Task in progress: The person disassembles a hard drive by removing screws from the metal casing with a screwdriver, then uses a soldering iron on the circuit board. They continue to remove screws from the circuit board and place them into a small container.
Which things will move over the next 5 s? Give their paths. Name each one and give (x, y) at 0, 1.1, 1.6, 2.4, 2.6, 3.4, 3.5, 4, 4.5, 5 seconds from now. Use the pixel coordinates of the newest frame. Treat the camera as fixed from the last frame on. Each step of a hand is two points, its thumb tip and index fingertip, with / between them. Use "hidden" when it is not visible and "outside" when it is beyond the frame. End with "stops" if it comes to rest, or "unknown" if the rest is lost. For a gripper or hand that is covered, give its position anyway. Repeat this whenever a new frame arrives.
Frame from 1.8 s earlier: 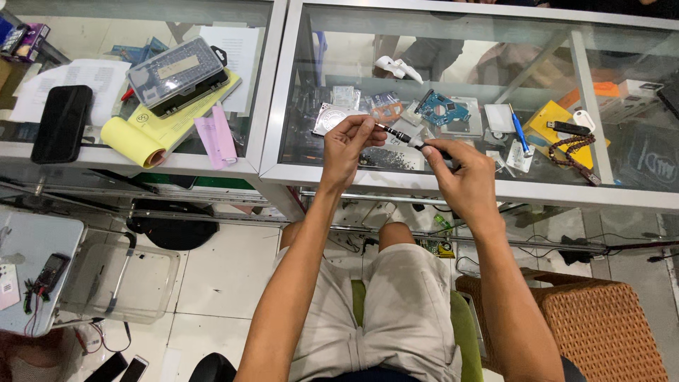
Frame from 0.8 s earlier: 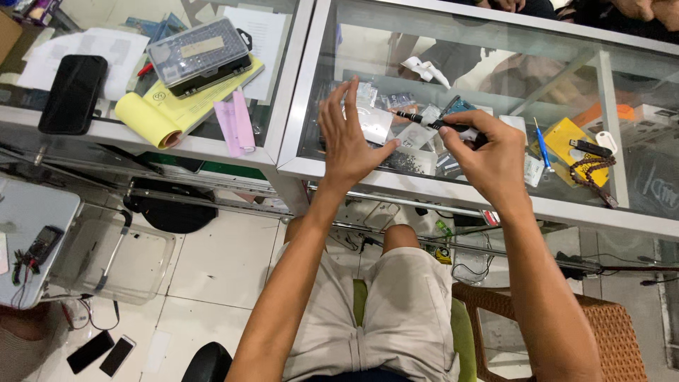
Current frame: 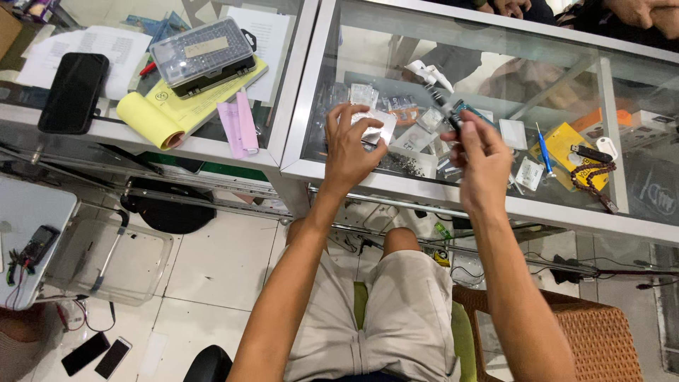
black and silver screwdriver: (450, 115) (375, 123) (376, 108) (381, 108) (381, 107) (426, 115) stops
left hand: (382, 148)/(381, 134) (370, 137)/(366, 124) (371, 138)/(367, 127) (377, 136)/(366, 126) stops
right hand: (469, 128)/(462, 119) (385, 138)/(384, 132) (381, 133)/(392, 121) (383, 134)/(391, 130) (384, 132)/(392, 126) (436, 116)/(442, 109) stops

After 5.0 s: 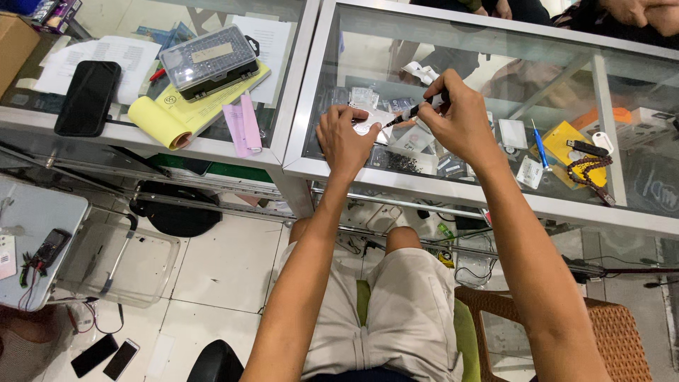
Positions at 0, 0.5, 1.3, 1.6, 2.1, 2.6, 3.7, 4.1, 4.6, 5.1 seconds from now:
black and silver screwdriver: (417, 110) (417, 111) (413, 109) (413, 107) (417, 107) (402, 108) (388, 110) stops
right hand: (428, 112)/(431, 106) (428, 112)/(432, 106) (426, 111)/(429, 102) (427, 109)/(430, 100) (430, 105)/(434, 98) (413, 104)/(414, 94) (396, 99)/(408, 93) (375, 95)/(405, 96) (399, 108)/(403, 87) (373, 89)/(401, 86)

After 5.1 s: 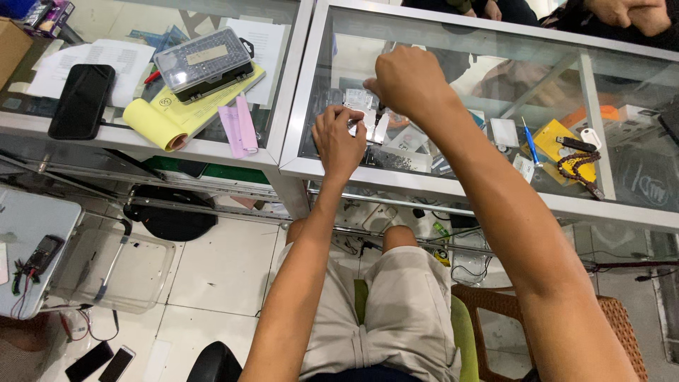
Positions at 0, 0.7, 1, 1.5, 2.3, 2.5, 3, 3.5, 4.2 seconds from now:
black and silver screwdriver: (381, 109) (381, 108) (383, 107) (381, 110) (385, 108) (443, 74) (517, 131) (511, 134) (512, 113)
left hand: (360, 129)/(362, 126) (361, 130)/(362, 126) (360, 129)/(362, 126) (360, 129)/(362, 126) (362, 129)/(362, 125) (358, 129)/(364, 126) (395, 150)/(365, 113) (393, 151)/(361, 110) (393, 144)/(361, 104)
right hand: (366, 89)/(394, 86) (371, 101)/(397, 91) (371, 95)/(400, 87) (380, 116)/(401, 102) (384, 109)/(402, 104) (435, 74)/(439, 76) (516, 148)/(523, 131) (500, 156)/(519, 136) (501, 150)/(517, 128)

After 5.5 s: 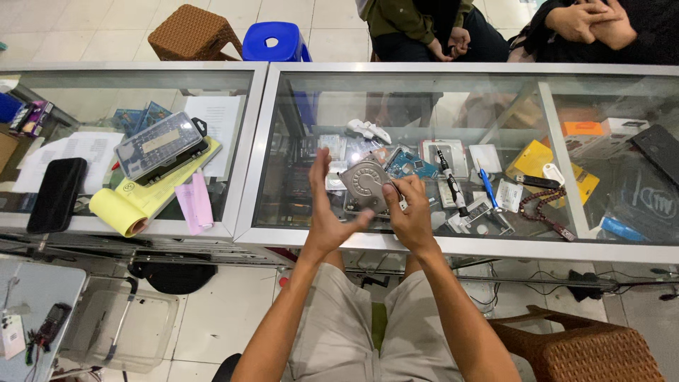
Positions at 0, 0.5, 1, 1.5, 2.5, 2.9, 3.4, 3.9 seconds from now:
hard drive: (367, 186) (361, 192) (335, 175) (341, 176) (306, 202) (312, 197) (317, 195) (319, 196)
left hand: (376, 219)/(321, 155) (342, 196)/(343, 193) (315, 186)/(317, 181) (323, 184)/(322, 175) (285, 186)/(332, 173) (282, 186)/(327, 173) (287, 185)/(329, 171) (290, 186)/(332, 170)
right hand: (388, 192)/(385, 195) (407, 186)/(389, 195) (415, 188)/(412, 187) (393, 198)/(397, 200) (399, 194)/(404, 197) (399, 199)/(401, 200) (411, 185)/(408, 178) (403, 190)/(411, 168)

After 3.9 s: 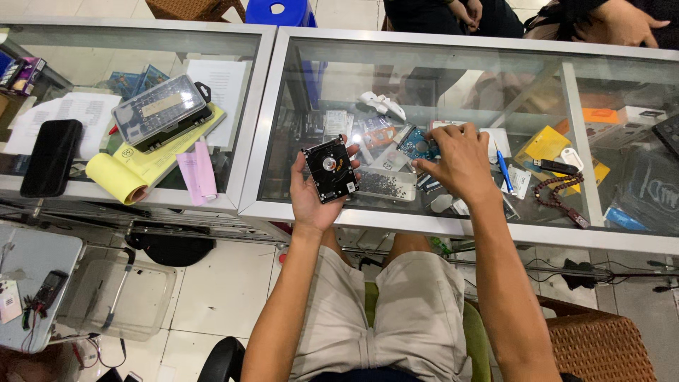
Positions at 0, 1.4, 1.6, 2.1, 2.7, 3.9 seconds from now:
blue circuit board: (418, 143) (340, 168) (341, 167) (401, 151) (339, 170) (340, 165)
left hand: (301, 158)/(344, 143) (317, 156)/(342, 140) (317, 154)/(340, 140) (310, 159)/(341, 141) (311, 157)/(341, 143) (318, 152)/(346, 144)
right hand: (417, 168)/(427, 146) (333, 189)/(371, 152) (332, 188)/(371, 153) (426, 163)/(415, 152) (363, 171)/(356, 164) (328, 191)/(358, 156)

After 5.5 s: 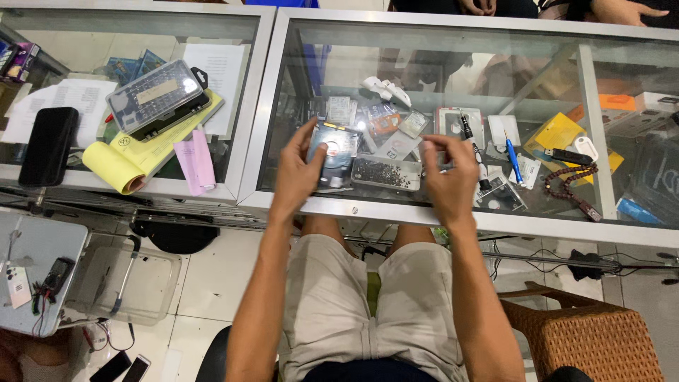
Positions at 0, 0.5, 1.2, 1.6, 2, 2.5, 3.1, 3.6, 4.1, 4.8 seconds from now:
hard drive: (334, 157) (338, 154) (352, 159) (345, 162) stops
blue circuit board: (334, 147) (341, 147) (354, 155) (347, 157) stops
blue screwdriver: (512, 158) (512, 158) (512, 158) (512, 158) (512, 158) (512, 158) (455, 150) (359, 168) (357, 166) (352, 166)
left hand: (324, 152)/(316, 122) (335, 155)/(336, 127) (350, 160)/(356, 148) (355, 163)/(356, 157) (351, 159)/(351, 155) (298, 141)/(304, 140) (309, 147)/(314, 142) (324, 153)/(329, 148) stops
right hand: (427, 148)/(424, 144) (461, 149)/(457, 143) (399, 174)/(400, 172) (377, 161)/(379, 164) (357, 155)/(355, 162) (513, 149)/(520, 141) (461, 156)/(457, 152) (362, 170)/(361, 165) (360, 171)/(359, 166) (354, 172)/(355, 165)

